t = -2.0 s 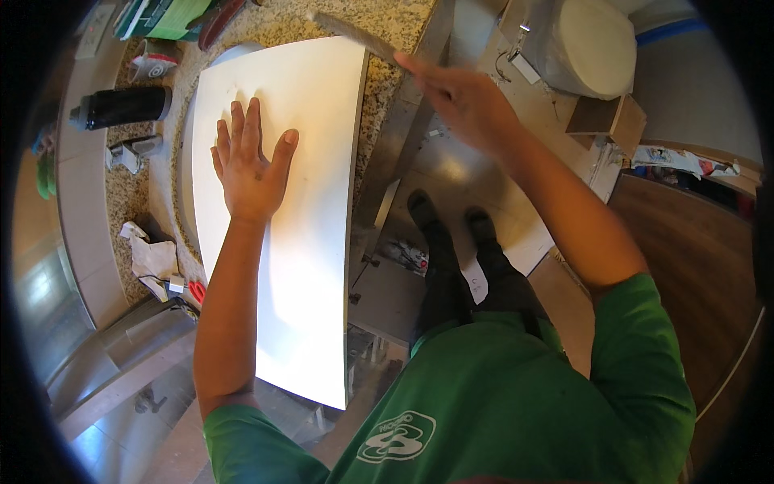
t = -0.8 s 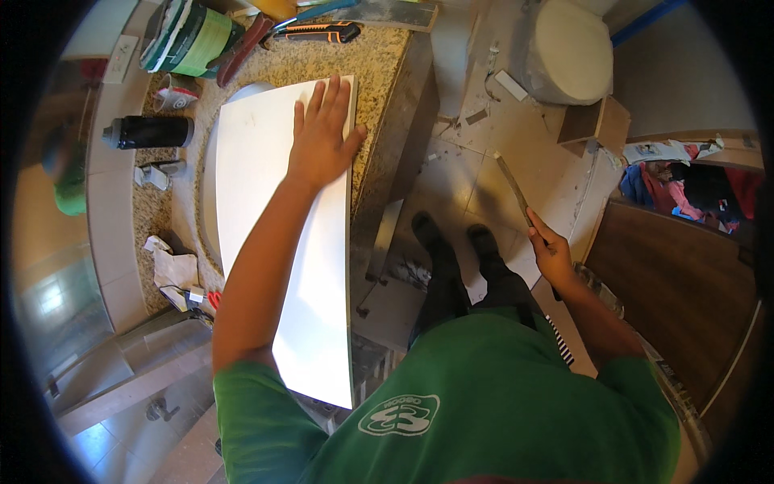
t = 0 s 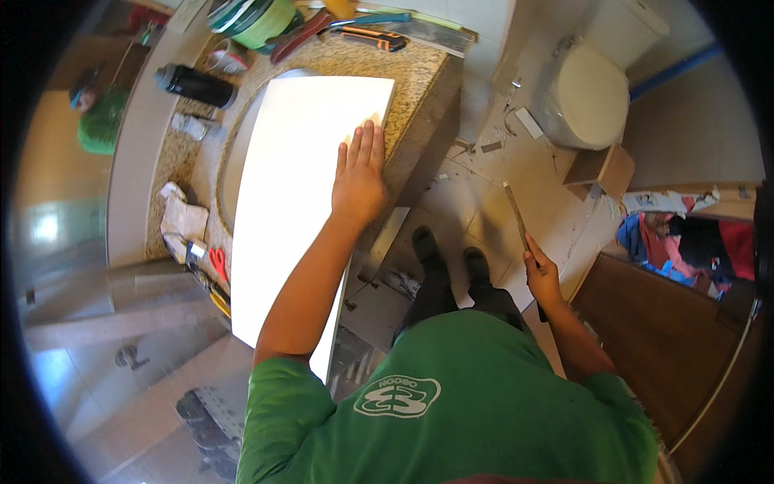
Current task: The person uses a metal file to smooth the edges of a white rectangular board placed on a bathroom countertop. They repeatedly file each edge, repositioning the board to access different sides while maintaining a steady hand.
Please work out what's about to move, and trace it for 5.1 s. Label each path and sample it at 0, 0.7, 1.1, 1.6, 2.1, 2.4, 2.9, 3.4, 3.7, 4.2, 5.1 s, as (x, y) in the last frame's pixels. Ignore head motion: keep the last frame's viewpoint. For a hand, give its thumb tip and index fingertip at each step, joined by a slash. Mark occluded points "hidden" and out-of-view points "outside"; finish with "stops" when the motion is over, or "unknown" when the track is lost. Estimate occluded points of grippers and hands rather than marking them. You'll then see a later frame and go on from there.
white rectangular board: (302, 208) (302, 208) (302, 208) (302, 208) (302, 208) (302, 208) (302, 208) (302, 208) (302, 208) (312, 213) (339, 220)
metal file with black handle: (524, 240) (525, 222) (534, 218) hidden hidden hidden hidden (551, 236) (556, 207) (390, 42) (402, 48)
left hand: (371, 172)/(378, 128) (350, 337)/(337, 307) (368, 374)/(336, 370) (354, 350)/(358, 341) (322, 371)/(331, 360) (324, 369)/(329, 362) (298, 362)/(308, 354) (380, 343)/(395, 354) (380, 325)/(366, 310) (328, 323)/(336, 307) (351, 342)/(340, 322)
right hand: (525, 254)/(526, 237) (528, 228)/(522, 211) (536, 232)/(535, 212) (556, 250)/(558, 247) (566, 251)/(569, 248) (568, 251)/(571, 248) (566, 252)/(569, 248) (562, 254)/(564, 249) (547, 222)/(553, 223) (371, 63)/(379, 70) (372, 49)/(380, 51)

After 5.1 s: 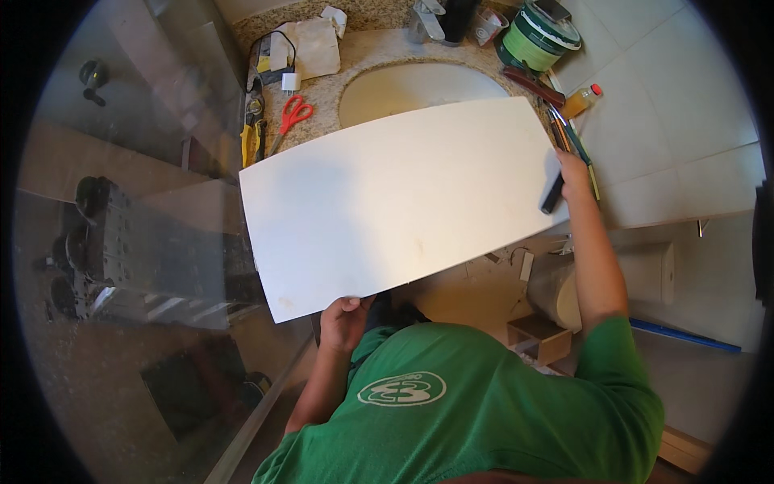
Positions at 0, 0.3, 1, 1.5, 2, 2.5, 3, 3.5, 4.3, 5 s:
white rectangular board: (399, 197) (420, 206) (456, 169) (446, 159) (441, 162) (437, 167) (438, 160) (442, 169) hidden hidden
metal file with black handle: (565, 167) (597, 248) (571, 286) (562, 264) (555, 266) (549, 271) (551, 280) (508, 324) (499, 324) (504, 315)
left hand: (353, 303)/(354, 276) (325, 287)/(334, 273) (356, 140)/(362, 126) (333, 123)/(337, 109) (325, 111)/(327, 110) (316, 136)/(300, 145) (414, 150)/(405, 125) (476, 180)/(473, 138) unknown
right hand: (555, 146)/(552, 151) (588, 232)/(580, 232) (570, 271)/(565, 263) (558, 249)/(555, 242) (555, 250)/(550, 243) (551, 253)/(545, 245) (549, 268)/(545, 257) (506, 342)/(498, 349) (504, 340)/(500, 353) (509, 330)/(504, 343)

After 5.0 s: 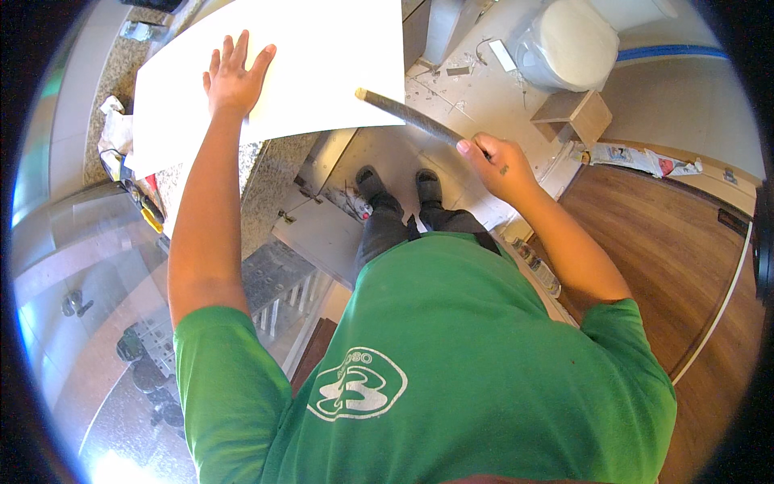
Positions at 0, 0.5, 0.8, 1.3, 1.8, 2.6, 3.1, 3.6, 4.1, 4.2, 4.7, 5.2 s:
metal file with black handle: (438, 129) (430, 126) (394, 89) (427, 132) (438, 138) (442, 128) (440, 117) (438, 104) (426, 118) (414, 81) (409, 61) (406, 67)
right hand: (455, 142)/(475, 159) (449, 137)/(470, 155) (418, 106)/(442, 122) (446, 141)/(471, 159) (468, 163)/(457, 134) (465, 153)/(450, 122) (463, 143)/(450, 111) (461, 132)/(448, 103) (457, 144)/(441, 115) (448, 117)/(431, 88) (439, 96)/(423, 65) (438, 100)/(421, 71)

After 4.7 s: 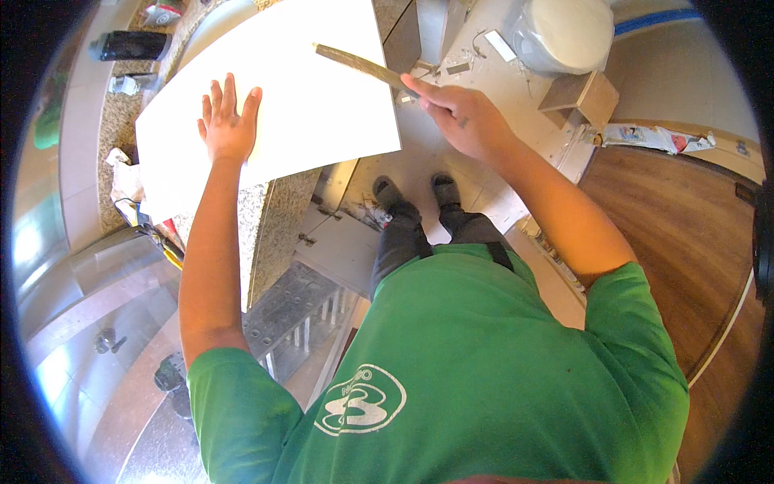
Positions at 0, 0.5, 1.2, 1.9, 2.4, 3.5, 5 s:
metal file with black handle: (397, 81) (394, 88) (421, 153) (515, 157) (517, 158) (445, 162) (396, 65)
right hand: (434, 112)/(412, 83) (433, 118)/(411, 91) (455, 167)/(427, 134) (511, 170)/(505, 159) (513, 171)/(507, 164) (475, 190)/(478, 194) (419, 89)/(437, 112)

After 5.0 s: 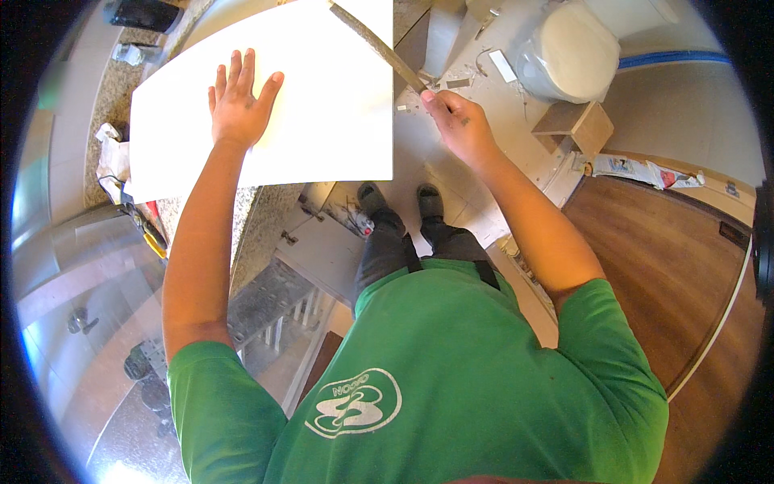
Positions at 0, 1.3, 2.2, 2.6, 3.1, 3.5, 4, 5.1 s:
metal file with black handle: (408, 75) (429, 142) (430, 131) (421, 91) (424, 70) (414, 24) (441, 125) (408, 76)
right hand: (427, 102)/(439, 126) (458, 160)/(476, 179) (460, 152)/(475, 171) (447, 112)/(462, 135) (449, 91)/(467, 117) (439, 50)/(445, 65) (471, 166)/(466, 141) (448, 120)/(426, 86)

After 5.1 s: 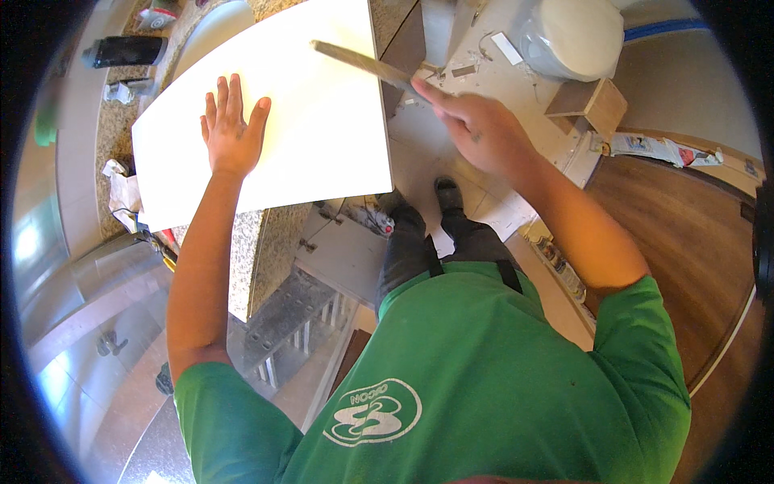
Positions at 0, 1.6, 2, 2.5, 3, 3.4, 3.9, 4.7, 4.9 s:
metal file with black handle: (399, 80) (424, 161) (405, 94) (520, 166) (460, 157) (423, 144) (411, 111) (525, 167) (525, 176)
right hand: (449, 121)/(420, 88) (465, 184)/(436, 151) (449, 136)/(419, 98) (521, 191)/(513, 181) (490, 198)/(480, 160) (462, 178)/(431, 143) (450, 148)/(419, 112) (531, 197)/(530, 162) (529, 209)/(529, 176)

